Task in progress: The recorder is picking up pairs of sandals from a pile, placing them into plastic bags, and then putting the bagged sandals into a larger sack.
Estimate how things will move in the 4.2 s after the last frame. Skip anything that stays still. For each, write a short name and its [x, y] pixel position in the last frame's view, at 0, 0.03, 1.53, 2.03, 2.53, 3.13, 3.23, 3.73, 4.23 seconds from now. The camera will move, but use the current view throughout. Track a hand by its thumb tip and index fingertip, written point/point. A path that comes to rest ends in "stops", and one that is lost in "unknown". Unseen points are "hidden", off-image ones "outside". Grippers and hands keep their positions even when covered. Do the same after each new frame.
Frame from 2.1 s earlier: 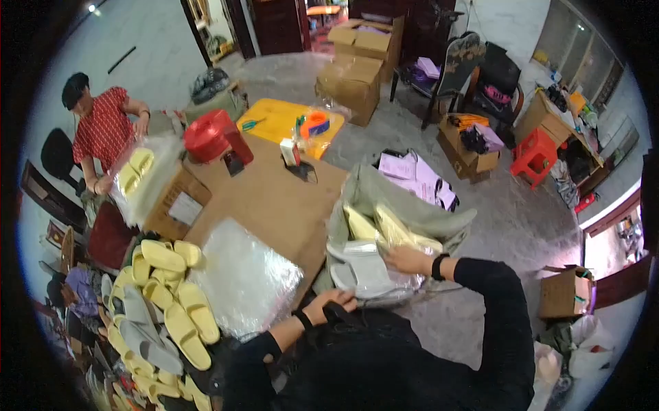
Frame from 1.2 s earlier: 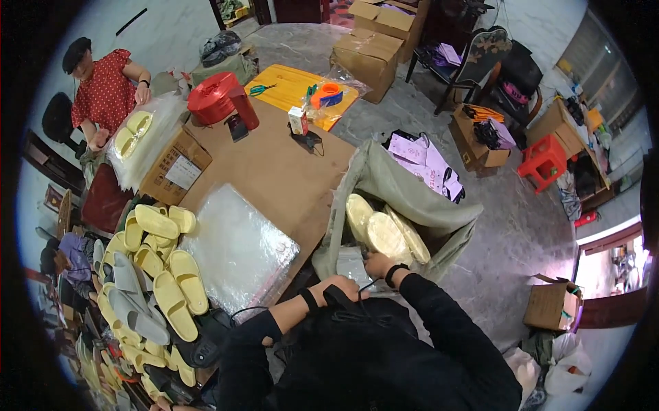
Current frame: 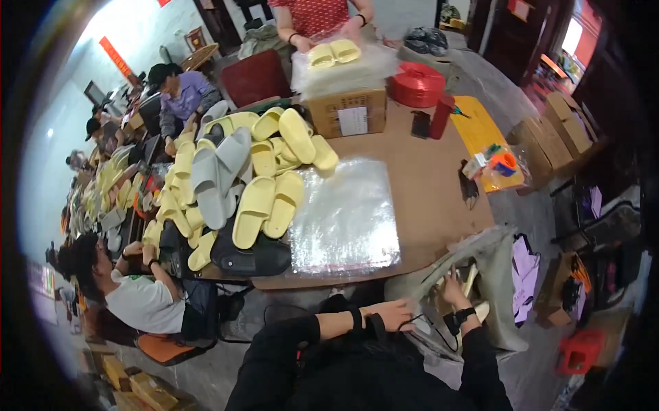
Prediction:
pair of grey sandals: [219, 175] [219, 175] [223, 149] [334, 186] [360, 213] [362, 214] [368, 215] [371, 217] [387, 272]
clear plastic bag: [343, 216] [343, 216] [361, 217] [374, 225] [339, 211] [340, 222] [344, 223] [342, 220] [337, 215]
left hand: [405, 326]/[412, 324] [405, 322]/[412, 321] [201, 164]/[200, 155] [313, 189]/[323, 191] [349, 220]/[353, 219] [348, 280]/[353, 270] [350, 286]/[357, 273] [351, 282]/[363, 268] [345, 258]/[353, 243]
right hand: [434, 287]/[444, 269] [435, 286]/[444, 268] [341, 255]/[348, 237] [354, 260]/[347, 241] [385, 229]/[394, 219] [360, 240]/[358, 229] [361, 232]/[361, 220] [385, 215]/[384, 212] [406, 275]/[398, 274]

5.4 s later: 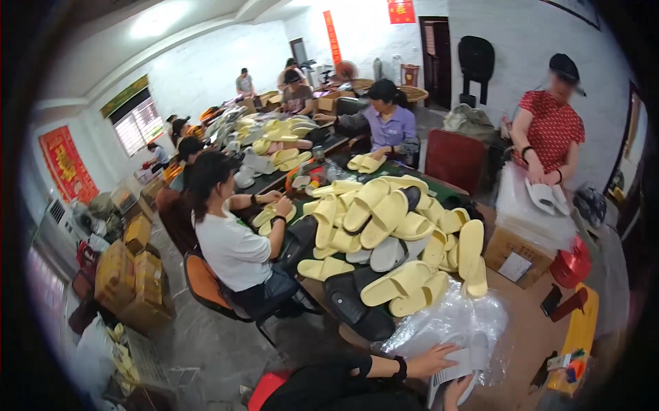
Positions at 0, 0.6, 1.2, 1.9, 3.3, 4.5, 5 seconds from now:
pair of grey sandals: [460, 362] [460, 357] [465, 354] [457, 346] [456, 341] [459, 345] [489, 352]
clear plastic bag: [453, 329] [462, 338] [470, 341] [467, 341] [466, 342] [469, 344] [492, 358]
left hand: [440, 366]/[455, 362] [451, 376]/[463, 375] [436, 366]/[451, 353] [422, 371]/[427, 366] [428, 370]/[420, 375] [452, 388]/[455, 389] [420, 379]/[427, 369]
right hand: [457, 374]/[468, 366] [461, 368]/[476, 362] [468, 356]/[479, 357] [431, 381]/[457, 368] [438, 383]/[452, 368] [463, 369]/[455, 366] [488, 384]/[490, 380]

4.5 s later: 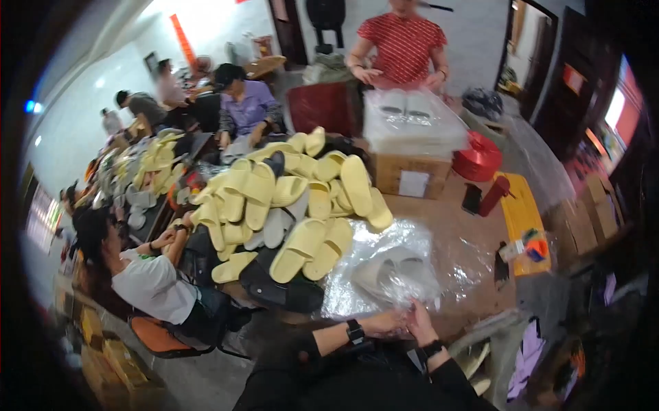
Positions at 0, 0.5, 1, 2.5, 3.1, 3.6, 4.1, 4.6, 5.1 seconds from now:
pair of grey sandals: [396, 278] [431, 273] [442, 303] [444, 253] stops
clear plastic bag: [404, 275] [435, 277] [449, 304] [445, 259] stops
pair of yellow sandals: [312, 249] [312, 249] [312, 249] [306, 251] [331, 229] [391, 279] [405, 279] [407, 276] [414, 276]
sandwich in clear wrapper: hidden hidden hidden hidden hidden hidden [520, 268] [519, 261] [541, 260]
left hand: [410, 324]/[415, 323] [378, 326]/[380, 314] [417, 299]/[426, 292] [328, 284]/[320, 272] [319, 237]/[325, 252] [365, 256]/[365, 269] [391, 305]/[395, 308] [396, 316]/[397, 318] [413, 306]/[413, 302]
right hand: [412, 300]/[404, 300] [446, 304]/[446, 299] [462, 336]/[457, 331] [368, 314]/[376, 303] [348, 314]/[356, 297] [391, 321]/[392, 321] [511, 279]/[506, 285] [517, 259]/[517, 263] [537, 280]/[537, 281]

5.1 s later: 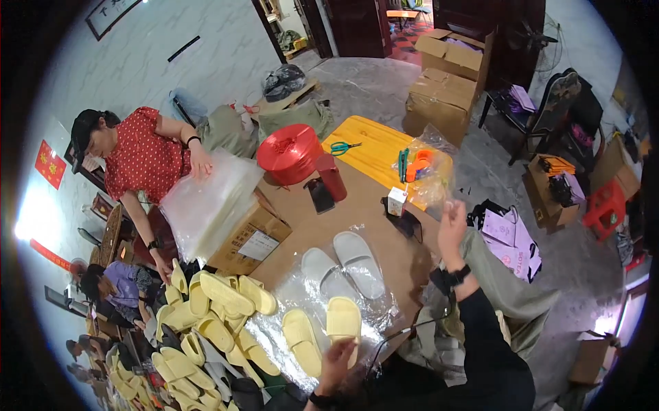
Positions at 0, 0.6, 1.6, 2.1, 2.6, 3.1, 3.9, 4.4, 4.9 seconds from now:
sandwich in clear wrapper: [432, 189] [289, 368] [304, 395] [309, 397] outside outside hidden hidden outside
left hand: [353, 347]/[352, 340] [303, 366]/[293, 342] [317, 386]/[305, 361] [315, 392]/[308, 363] outside/[268, 380] [263, 410]/[274, 401] outside unknown
right hand: [449, 207]/[450, 205] [344, 371]/[340, 358] [334, 405]/[315, 367] [340, 407]/[308, 361] [323, 406]/[293, 369] outside/[290, 399] outside unknown

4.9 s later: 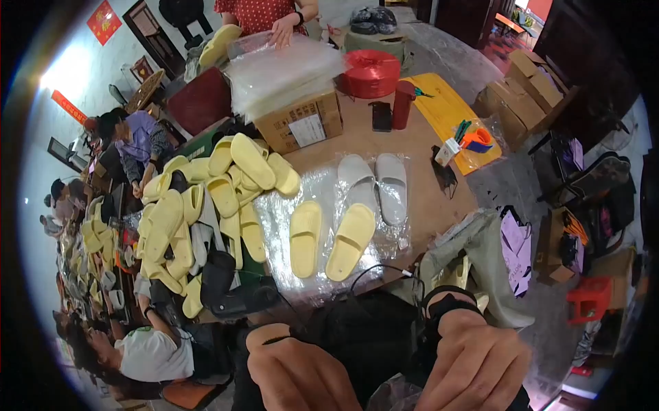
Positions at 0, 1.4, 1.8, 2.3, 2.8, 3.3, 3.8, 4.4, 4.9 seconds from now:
sandwich in clear wrapper: [393, 396] [448, 339] [468, 336] [498, 326] [471, 334] [470, 334] [444, 318] [428, 234] [458, 208]
left hand: outside [455, 374]/[462, 366] [439, 344]/[422, 366] [462, 341]/[458, 337] [469, 354]/[468, 347] [468, 356]/[469, 341] [447, 306]/[436, 277] [414, 266]/[412, 229] [441, 221]/[442, 206]
right hand: outside [495, 349]/[495, 359] [515, 346]/[513, 350] [510, 338]/[501, 343] [504, 350]/[511, 356] [493, 336]/[495, 343] [478, 294]/[472, 286] [477, 257]/[457, 215] [503, 214]/[499, 197]

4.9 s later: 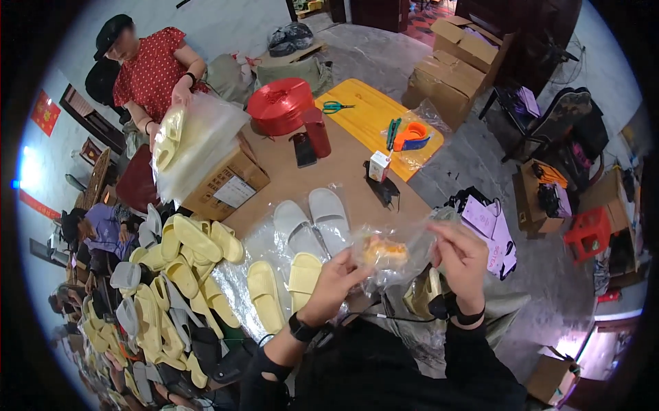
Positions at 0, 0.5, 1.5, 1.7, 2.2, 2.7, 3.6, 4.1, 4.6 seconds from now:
pair of yellow sandals: [284, 292] [284, 292] [284, 292] [284, 292] [284, 292] [284, 292] [287, 284] [330, 358] [319, 371]
sandwich in clear wrapper: [385, 252] [402, 223] [425, 196] [422, 170] [405, 147] hidden hidden hidden hidden
left hand: [370, 269]/[371, 248] [377, 234]/[374, 240] [427, 219]/[429, 219] [424, 252]/[419, 228] [319, 338]/[317, 332] [304, 343]/[299, 337] [305, 345]/[306, 332] [289, 340]/[292, 323] [287, 338]/[286, 323]
right hand: [441, 244]/[429, 228] [448, 228]/[443, 213] [435, 223]/[435, 203] [436, 187]/[434, 174] [410, 152]/[408, 133] [343, 293]/[334, 295] [289, 291]/[293, 285] [354, 358]/[347, 350] [332, 371]/[324, 365]

